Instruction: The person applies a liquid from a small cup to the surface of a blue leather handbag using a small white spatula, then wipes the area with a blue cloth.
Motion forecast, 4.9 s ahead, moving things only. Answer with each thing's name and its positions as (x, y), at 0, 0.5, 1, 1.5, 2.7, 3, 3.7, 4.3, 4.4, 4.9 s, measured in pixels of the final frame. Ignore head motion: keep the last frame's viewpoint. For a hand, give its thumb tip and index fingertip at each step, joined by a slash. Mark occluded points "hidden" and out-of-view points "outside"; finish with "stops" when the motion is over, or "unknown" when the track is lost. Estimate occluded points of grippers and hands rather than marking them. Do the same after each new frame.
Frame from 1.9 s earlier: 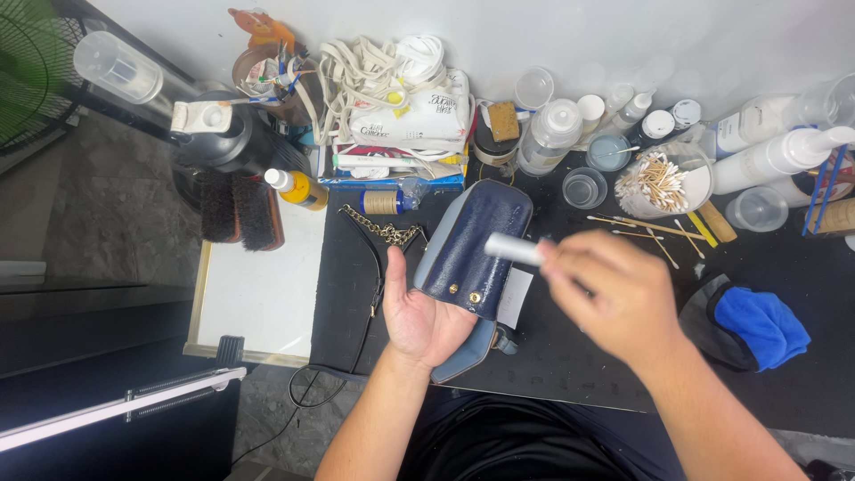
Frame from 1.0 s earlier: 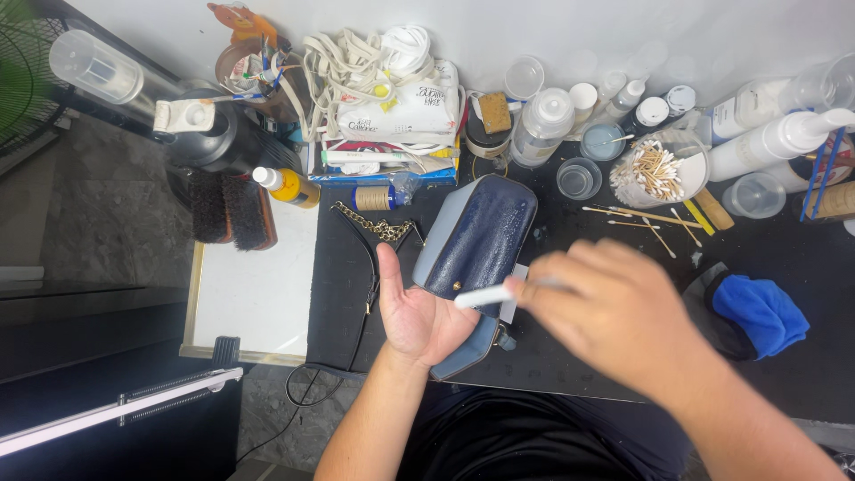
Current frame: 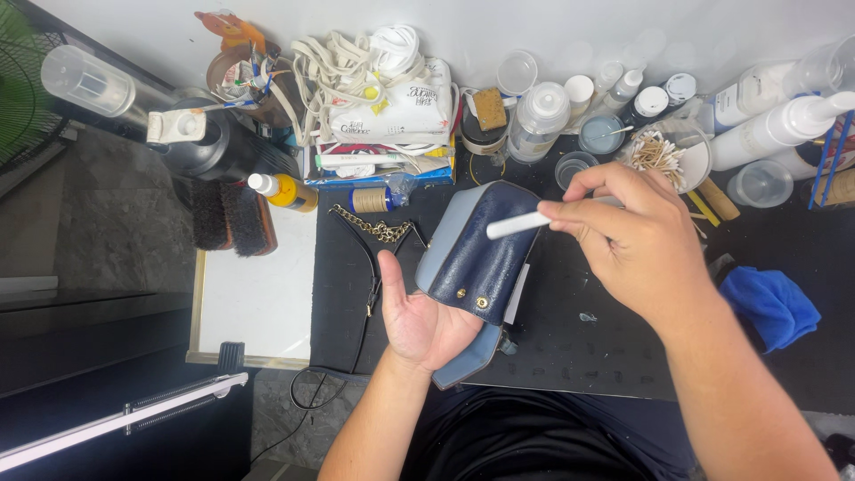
small white spatula brush: (537, 219) (589, 183) (600, 182) (611, 201) (518, 227) (537, 222) (549, 248) (576, 215) (534, 257) (547, 229)
left hand: (378, 250)/(478, 226) (374, 256)/(477, 229) (379, 260)/(479, 233) (385, 260)/(480, 232) (392, 260)/(486, 234) (382, 259)/(477, 230) (383, 259)/(478, 236) (404, 259)/(481, 238) (397, 260)/(481, 236) (398, 263)/(487, 239)
right hand: (561, 222)/(547, 207) (583, 203)/(585, 186) (594, 207)/(595, 187) (587, 229)/(585, 205) (545, 235)/(552, 228) (550, 235)/(549, 223) (555, 273)/(553, 260) (564, 240)/(554, 236) (539, 281)/(520, 272) (556, 263)/(547, 245)

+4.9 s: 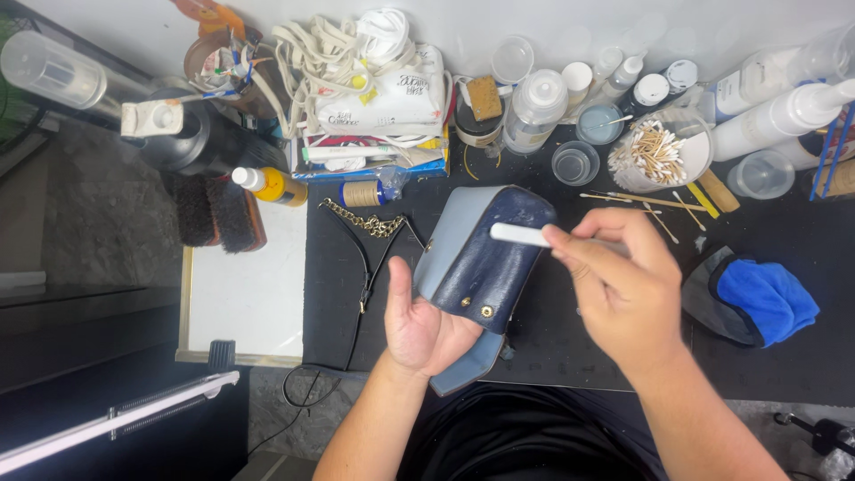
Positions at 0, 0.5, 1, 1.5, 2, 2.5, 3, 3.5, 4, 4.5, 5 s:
blue leather handbag: (482, 270) (483, 265) (485, 269) (482, 267) (482, 271) (482, 277) (486, 284) (466, 294) (455, 292) (453, 286) (461, 291)
small white spatula brush: (540, 238) (488, 303) (489, 291) (490, 280) (540, 251) (616, 273) (592, 311) stops
blue and grey cloth: (751, 299) (751, 299) (751, 299) (751, 299) (751, 299) (751, 299) (751, 301) (524, 276) (509, 318) (509, 310) (520, 308)
left hand: (390, 258)/(482, 234) (394, 253)/(488, 233) (389, 266)/(490, 242) (385, 259)/(493, 240) (374, 265)/(483, 243) (369, 277)/(481, 250) (371, 278)/(489, 256) (401, 316)/(504, 289) (409, 346)/(509, 316) (398, 330)/(507, 316) (363, 321)/(497, 303)
right hand: (553, 259)/(544, 241) (528, 299)/(508, 284) (544, 274)/(537, 265) (538, 278)/(516, 276) (555, 264)/(554, 252) (596, 285)/(595, 273) (763, 324)/(787, 316) (524, 316)/(537, 257) (496, 387)/(482, 352) (513, 387)/(493, 341) (509, 383)/(491, 344)

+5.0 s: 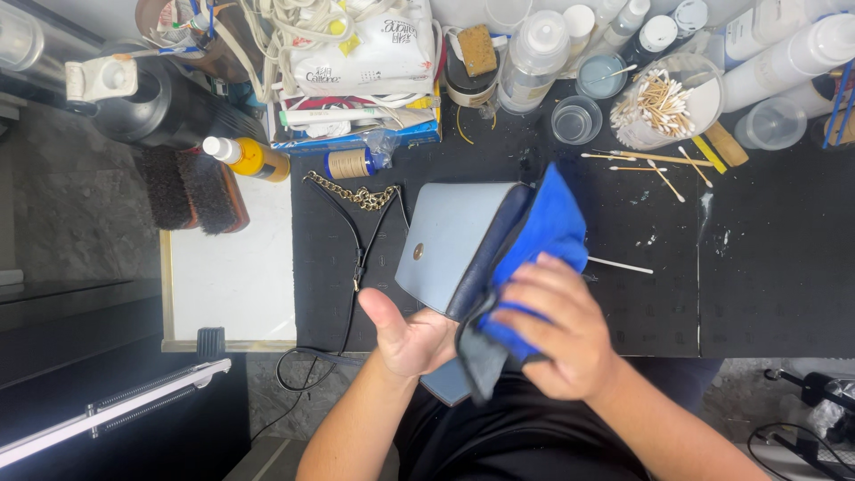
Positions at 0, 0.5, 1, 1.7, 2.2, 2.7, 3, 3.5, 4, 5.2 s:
blue leather handbag: (461, 262) (469, 266) (465, 267) (431, 239) (486, 271) (533, 272) (523, 247) (542, 293) (513, 312) (509, 307)
blue and grey cloth: (528, 274) (538, 281) (511, 324) (761, 236) (728, 213) stops
left hand: (358, 300)/(499, 274) (334, 295)/(487, 267) (331, 296)/(481, 264) (251, 274)/(420, 223) (282, 252)/(464, 248) (338, 246)/(448, 261) (424, 272)/(422, 219) (459, 335)/(454, 251) (425, 275)/(443, 231) (477, 303)/(479, 260)
right hand: (516, 356)/(496, 316) (519, 308)/(535, 282) (500, 331)/(528, 300) (759, 249)/(783, 226) (563, 312)/(576, 179) (580, 278)/(564, 198) (580, 251)/(548, 202) (542, 316)/(561, 244) (551, 318)/(554, 324) (535, 309)/(528, 306)

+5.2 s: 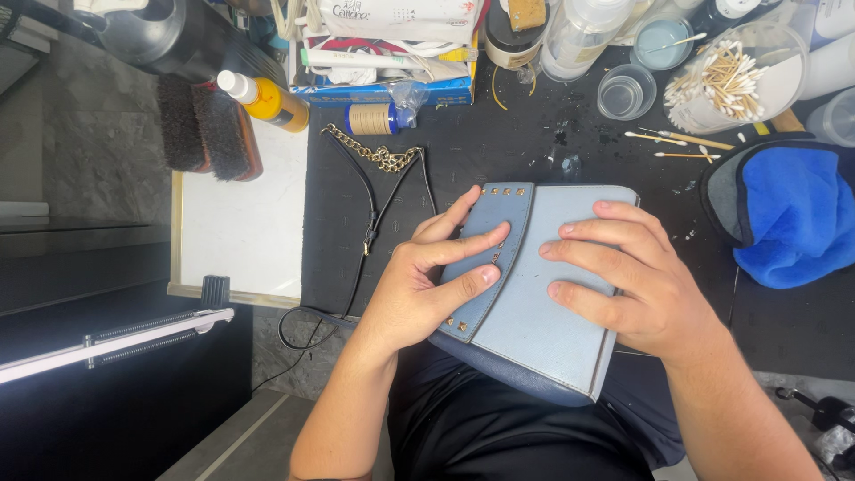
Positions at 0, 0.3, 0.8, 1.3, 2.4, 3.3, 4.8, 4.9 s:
blue leather handbag: (532, 287) (528, 289) (541, 275) (541, 218) (543, 264) (510, 239) (468, 232) (463, 225)
left hand: (497, 279)/(504, 233) (499, 275)/(504, 232) (464, 262)/(483, 225) (474, 283)/(448, 232) (488, 270)/(464, 239) (492, 286)/(470, 260) (477, 208)/(455, 153) (477, 192)/(454, 139)
right hand: (561, 293)/(555, 288) (544, 296)/(540, 297) (564, 287)/(581, 251) (577, 235)/(577, 201) (592, 269)/(579, 215) (564, 240)/(562, 186) (537, 197)/(523, 156) (534, 187)/(526, 150)

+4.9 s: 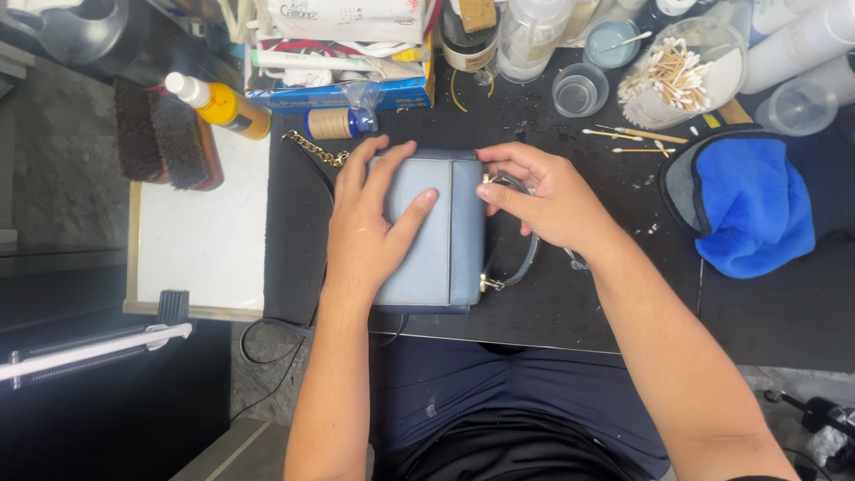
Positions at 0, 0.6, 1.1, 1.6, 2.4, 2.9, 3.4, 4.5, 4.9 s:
blue leather handbag: (421, 232) (421, 233) (421, 234) (420, 231) (422, 236) (434, 241) (434, 242) (440, 252) (441, 251)
small white spatula brush: (625, 264) (625, 264) (625, 264) (625, 264) (625, 264) (625, 264) (680, 270) (609, 117) (604, 113)
blue and grey cloth: (740, 203) (736, 198) (563, 177) (583, 184) (647, 190) (699, 193) stops
left hand: (431, 199)/(406, 149) (425, 210)/(398, 153) (427, 210)/(403, 154) (426, 207)/(402, 153) (426, 204)/(408, 158) (450, 175)/(442, 167) (432, 160)/(439, 161) (442, 157)/(448, 165) (440, 148)/(446, 164)
right hand: (490, 195)/(483, 160) (715, 234)/(742, 199) (541, 193)/(519, 160) (573, 202)/(564, 175) (617, 216)/(605, 192) (677, 253)/(691, 229) (687, 289)/(692, 266) (610, 133)/(619, 122) (607, 127)/(613, 118)

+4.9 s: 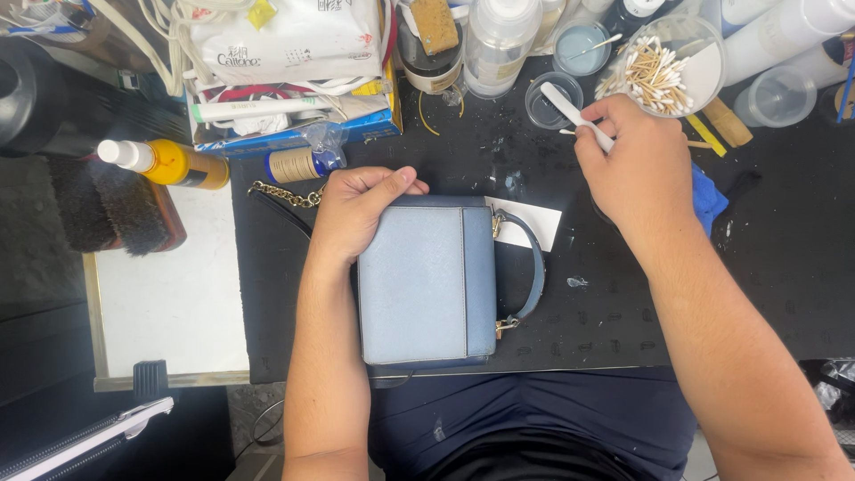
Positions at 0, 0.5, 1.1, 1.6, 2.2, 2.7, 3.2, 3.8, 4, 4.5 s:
small white spatula brush: (578, 119) (581, 118) (592, 131) (596, 130) (593, 133) (589, 129) (511, 283) (505, 242) (505, 302) (504, 271)
black strap with gold chain: (283, 203) (283, 203) (325, 234) (324, 279) (301, 278) (287, 298) stops
left hand: (410, 173)/(419, 187) (422, 199)/(428, 196) (359, 269)/(346, 246) (421, 374)/(388, 366) (314, 300)/(302, 289) (460, 220)/(452, 185) (444, 197)/(439, 191) (440, 202)/(437, 192) (441, 201)/(438, 191) (460, 227)/(437, 193)
right hand: (582, 131)/(588, 121) (585, 128)/(591, 117) (595, 144)/(602, 133) (600, 145)/(606, 130) (595, 145)/(601, 130) (590, 141)/(598, 128) (526, 283)/(523, 274) (516, 267)/(513, 260) (522, 295)/(518, 287) (523, 289)/(520, 281)

